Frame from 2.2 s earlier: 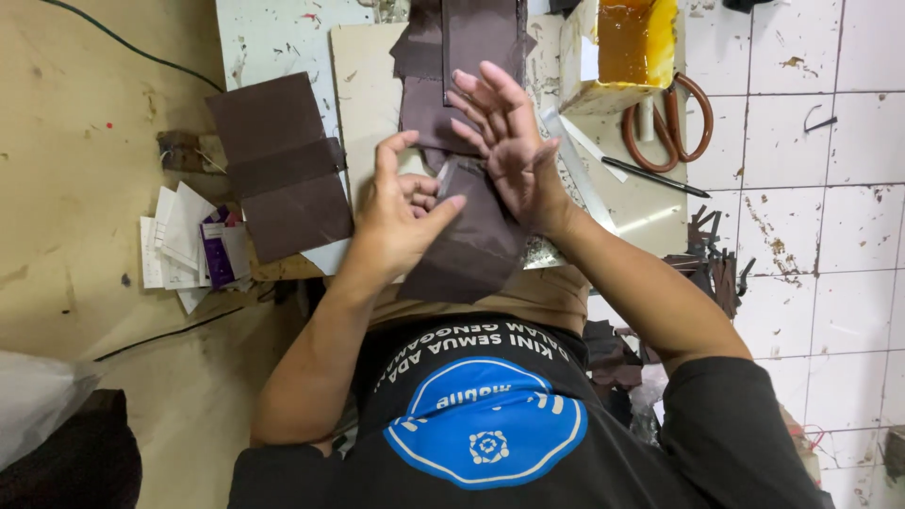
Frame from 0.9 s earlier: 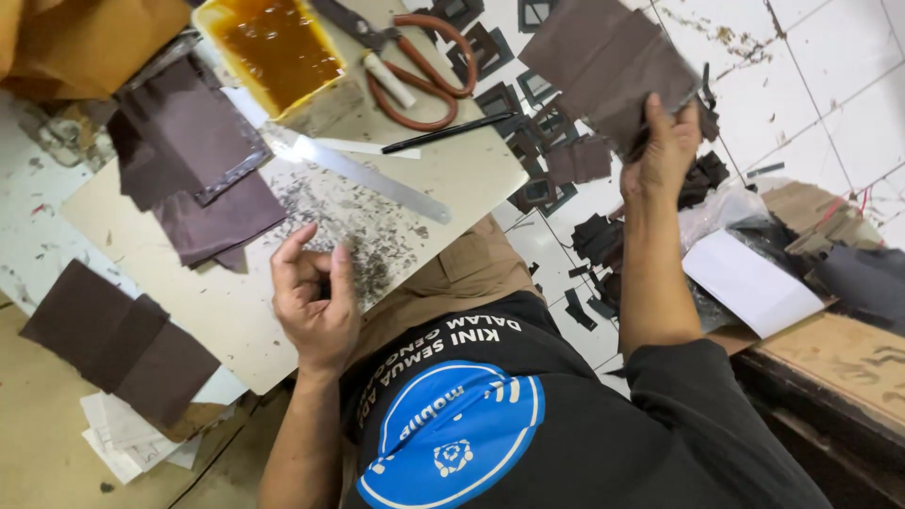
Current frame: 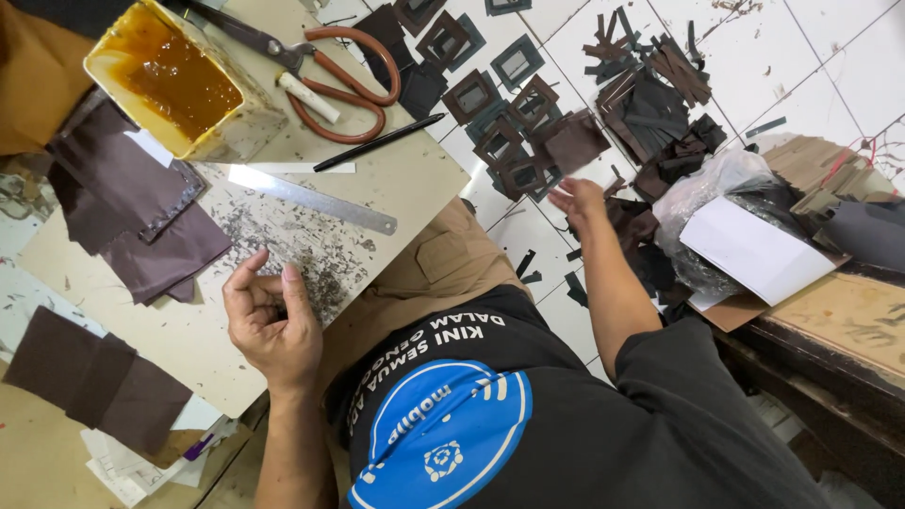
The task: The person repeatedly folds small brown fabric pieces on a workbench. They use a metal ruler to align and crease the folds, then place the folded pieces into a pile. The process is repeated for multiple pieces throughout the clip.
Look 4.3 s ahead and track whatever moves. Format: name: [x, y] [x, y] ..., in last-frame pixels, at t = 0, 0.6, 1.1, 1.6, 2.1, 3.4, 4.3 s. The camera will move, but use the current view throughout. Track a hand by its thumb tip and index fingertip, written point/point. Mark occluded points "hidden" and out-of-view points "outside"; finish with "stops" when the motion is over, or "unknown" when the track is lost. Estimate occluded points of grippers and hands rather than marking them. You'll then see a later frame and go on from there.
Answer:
brown fabric piece with dark band: [100, 382] [100, 382] [107, 370] [68, 390] [256, 267] stops
metal ruler: [311, 199] [311, 199] [311, 199] [311, 199] [322, 176] [226, 289] [231, 280]
left hand: [288, 269]/[262, 256] [246, 300]/[224, 281] [59, 430]/outside outside [164, 335]/[104, 345] [178, 338]/[129, 329] [179, 336]/[131, 320]
right hand: [567, 175]/[574, 176] [352, 222]/[343, 179] [308, 260]/[278, 215] [338, 240]/[322, 196] [366, 220]/[325, 191] [239, 245]/[209, 238] [261, 248]/[220, 228]

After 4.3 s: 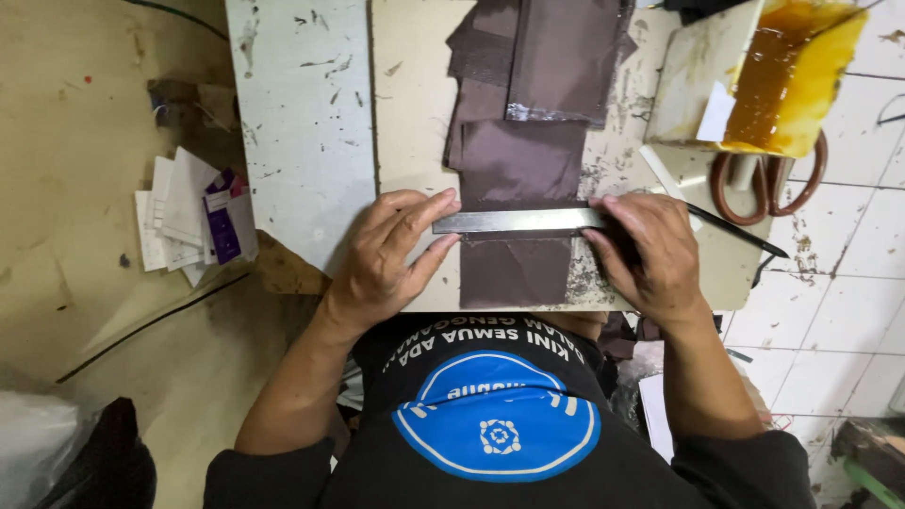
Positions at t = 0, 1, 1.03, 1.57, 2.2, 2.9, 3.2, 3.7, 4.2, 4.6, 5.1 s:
brown wallet panel with card slots: [564, 54] [564, 54] [564, 54] [564, 54] [564, 54] [564, 54] [564, 54] [587, 62] [586, 235] [525, 307] [537, 347]
left hand: [456, 235]/[456, 196] [458, 229]/[460, 192] [458, 229]/[460, 192] [456, 233]/[459, 198] [454, 234]/[455, 194] [519, 197]/[531, 155] [531, 68]/[495, 16] [551, 43]/[531, 26] [538, 174]/[520, 130] [511, 306]/[487, 250] [548, 343]/[471, 253]
right hand: [586, 230]/[604, 198] [586, 228]/[599, 200] [587, 229]/[599, 200] [583, 234]/[598, 205] [584, 239]/[601, 206] [583, 275]/[635, 218] [599, 301]/[646, 240] [604, 315]/[646, 257] [595, 311]/[648, 257] [586, 308]/[639, 257] [540, 367]/[658, 339]

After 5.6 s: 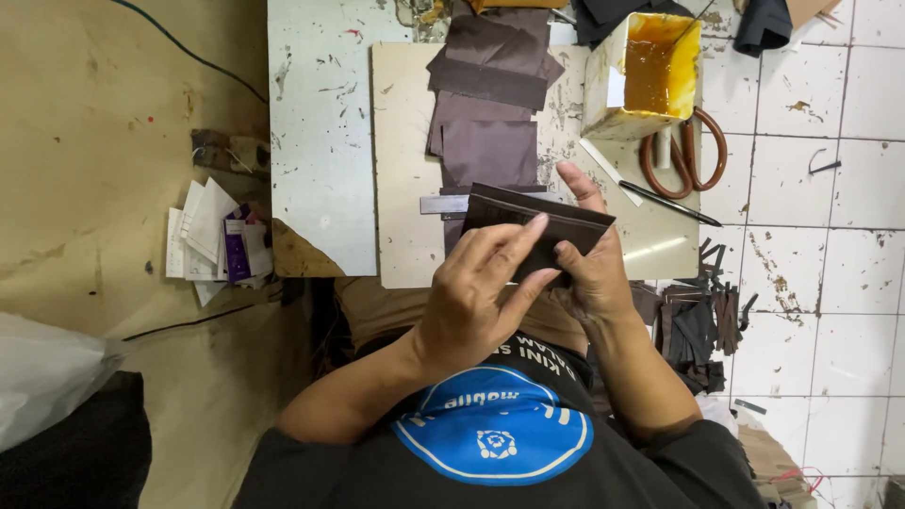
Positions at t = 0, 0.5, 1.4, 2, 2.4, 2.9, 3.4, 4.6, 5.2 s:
brown wallet panel with card slots: [537, 233] [523, 241] [572, 236] [539, 283] [500, 277] [497, 259] [499, 245] stops
left hand: [552, 274]/[545, 215] [561, 265]/[551, 273] [386, 221]/[385, 221] [421, 260]/[399, 251] [468, 279]/[463, 258] [443, 240]/[439, 246] [449, 220]/[433, 237] stops
right hand: [553, 244]/[566, 163] [560, 264]/[548, 174] [590, 246]/[631, 165] [537, 297]/[586, 218] [540, 276]/[593, 205] [550, 242]/[592, 186] [548, 225]/[586, 178] stops

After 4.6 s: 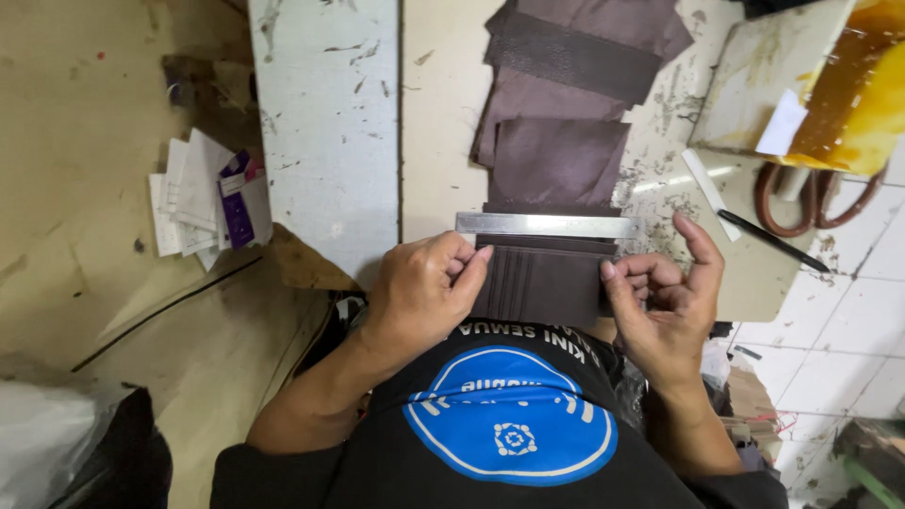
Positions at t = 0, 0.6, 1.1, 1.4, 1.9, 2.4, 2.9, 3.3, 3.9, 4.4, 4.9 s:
brown wallet panel with card slots: [542, 280] [538, 280] [536, 278] [535, 279] [534, 281] [540, 287] [520, 299] stops
black pen: [774, 242] [774, 242] [774, 242] [774, 242] [774, 242] [774, 242] [758, 236] [612, 241] [386, 323] [194, 321] hidden
left hand: [486, 255]/[468, 266] [486, 252]/[471, 271] [488, 251]/[469, 272] [485, 253]/[466, 273] [486, 259]/[471, 252] [487, 281]/[502, 246] [462, 284]/[474, 256] [467, 305]/[439, 305] [346, 374]/[343, 348] [178, 336]/[172, 328] [236, 258]/[222, 260]
right hand: [611, 267]/[685, 217] [609, 266]/[681, 221] [607, 265]/[676, 215] [605, 265]/[671, 230] [603, 264]/[654, 233] [613, 274]/[657, 241] [777, 264]/[822, 247] [629, 300]/[653, 289] [401, 364]/[393, 355] [348, 378]/[336, 373] [354, 370]/[340, 357]

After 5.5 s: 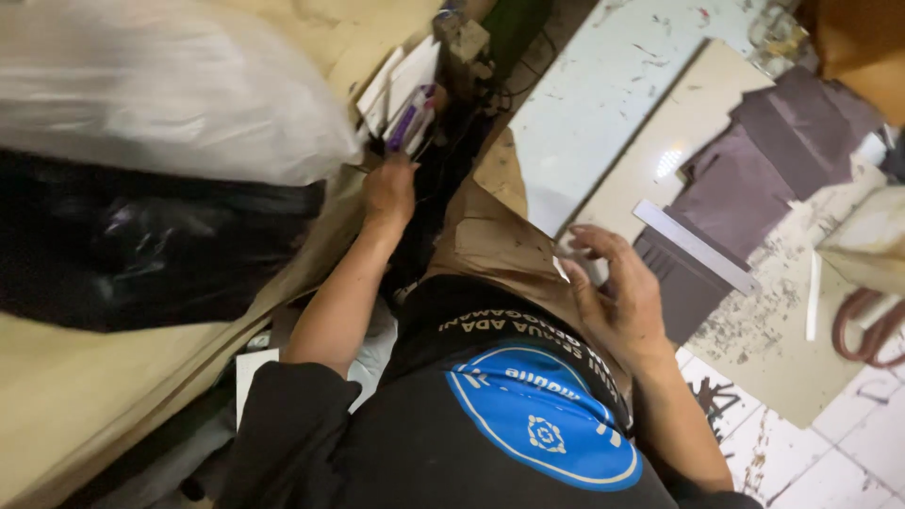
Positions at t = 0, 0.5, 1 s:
left hand: [421, 166]/[404, 165] [497, 189]/[493, 187] [624, 305]/[601, 299]
right hand: [560, 261]/[574, 240] [678, 167]/[725, 129] [699, 202]/[740, 137]

